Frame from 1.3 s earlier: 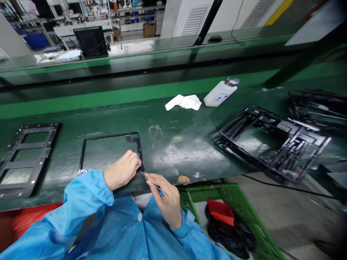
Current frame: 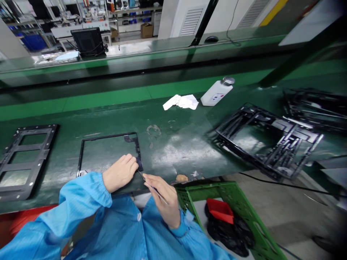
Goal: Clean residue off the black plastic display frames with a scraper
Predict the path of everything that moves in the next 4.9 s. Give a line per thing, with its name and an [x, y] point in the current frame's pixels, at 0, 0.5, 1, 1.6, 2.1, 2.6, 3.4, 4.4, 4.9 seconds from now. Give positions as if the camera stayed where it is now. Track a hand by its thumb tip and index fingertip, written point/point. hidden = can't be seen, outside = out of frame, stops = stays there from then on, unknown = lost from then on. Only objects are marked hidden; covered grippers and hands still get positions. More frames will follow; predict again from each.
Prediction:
thin metal scraper: [154, 188] [154, 187] [161, 180] [163, 176] [159, 163] [159, 162] [151, 166] [157, 164] [161, 168]
right hand: [149, 186]/[144, 183] [149, 185]/[145, 182] [154, 178]/[152, 176] [155, 175]/[154, 173] [152, 161]/[154, 164] [151, 161]/[153, 162] [147, 162]/[149, 165] [152, 161]/[151, 165] [152, 165]/[153, 167]

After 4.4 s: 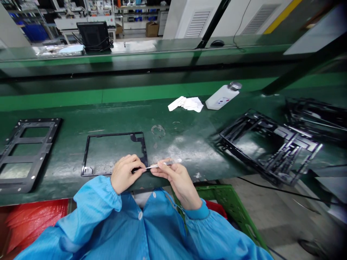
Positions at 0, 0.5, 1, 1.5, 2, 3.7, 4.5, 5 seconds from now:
thin metal scraper: [162, 164] [166, 168] [166, 168] [167, 169] [166, 169] [199, 165] [252, 190] [241, 184]
left hand: [145, 168]/[145, 169] [143, 166]/[141, 169] [134, 160]/[134, 164] [121, 148]/[122, 152] [153, 136]/[158, 137] [180, 153]/[171, 149] [110, 168]/[111, 163] [108, 178]/[110, 167]
right hand: [158, 161]/[156, 165] [158, 165]/[158, 166] [157, 166]/[157, 167] [158, 167]/[157, 168] [158, 168]/[157, 169] [187, 161]/[183, 153] [240, 175]/[236, 182] [240, 170]/[232, 174]

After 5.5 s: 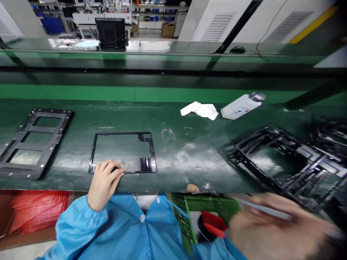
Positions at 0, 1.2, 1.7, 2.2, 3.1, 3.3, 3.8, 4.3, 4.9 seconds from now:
thin metal scraper: [266, 210] [159, 169] [159, 171] [150, 191] [164, 180] [166, 179] [185, 179] [168, 186] [166, 174]
left hand: [121, 173]/[126, 170] [126, 172]/[131, 169] [126, 172]/[131, 170] [126, 173]/[132, 172] [128, 173]/[132, 170] [131, 173]/[134, 172] [131, 173]/[132, 173] [147, 178]/[147, 180] [139, 179]/[143, 179]
right hand: [335, 229]/[279, 211] [151, 169]/[148, 168] [149, 170]/[147, 171] [145, 185]/[138, 180] [155, 175]/[155, 176] [156, 175]/[158, 175] [172, 170]/[176, 172] [157, 184]/[161, 183] [156, 172]/[154, 172]

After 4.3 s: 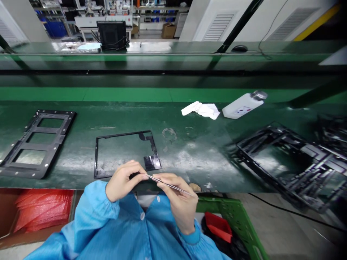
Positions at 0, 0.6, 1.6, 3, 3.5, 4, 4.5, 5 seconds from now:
thin metal scraper: [169, 185] [167, 173] [164, 179] [192, 182] [171, 178] [171, 176] [181, 176] [164, 168]
left hand: [147, 177]/[148, 179] [140, 178]/[144, 178] [139, 179]/[143, 179] [139, 178]/[143, 180] [142, 175]/[145, 177] stops
right hand: [158, 183]/[162, 182] [157, 172]/[155, 171] [155, 176]/[153, 178] [175, 172]/[179, 173] [160, 176]/[160, 174] [161, 172]/[159, 174] [166, 170]/[167, 171] [158, 167]/[157, 168]

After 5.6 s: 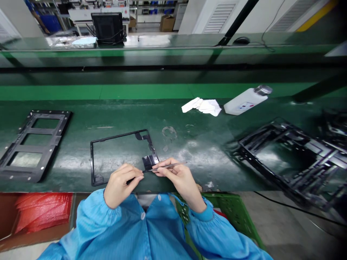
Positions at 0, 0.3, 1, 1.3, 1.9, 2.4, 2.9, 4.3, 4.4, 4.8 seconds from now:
black plastic display frame: [123, 156] [123, 156] [123, 157] [123, 156] [123, 159] [129, 157] [161, 145] [164, 146] stops
thin metal scraper: [165, 167] [166, 168] [167, 189] [174, 187] [162, 157] [168, 169] [167, 156] [163, 150] stops
left hand: [141, 177]/[144, 179] [142, 177]/[144, 179] [141, 177]/[144, 179] [141, 177]/[144, 179] [140, 180]/[145, 177] [138, 181]/[143, 178] [142, 159]/[146, 157] stops
right hand: [158, 166]/[156, 167] [157, 169]/[155, 170] [158, 182]/[152, 180] [162, 180]/[161, 179] [156, 161]/[157, 158] [158, 172]/[160, 171] [158, 158]/[161, 156] [154, 153]/[156, 151] stops

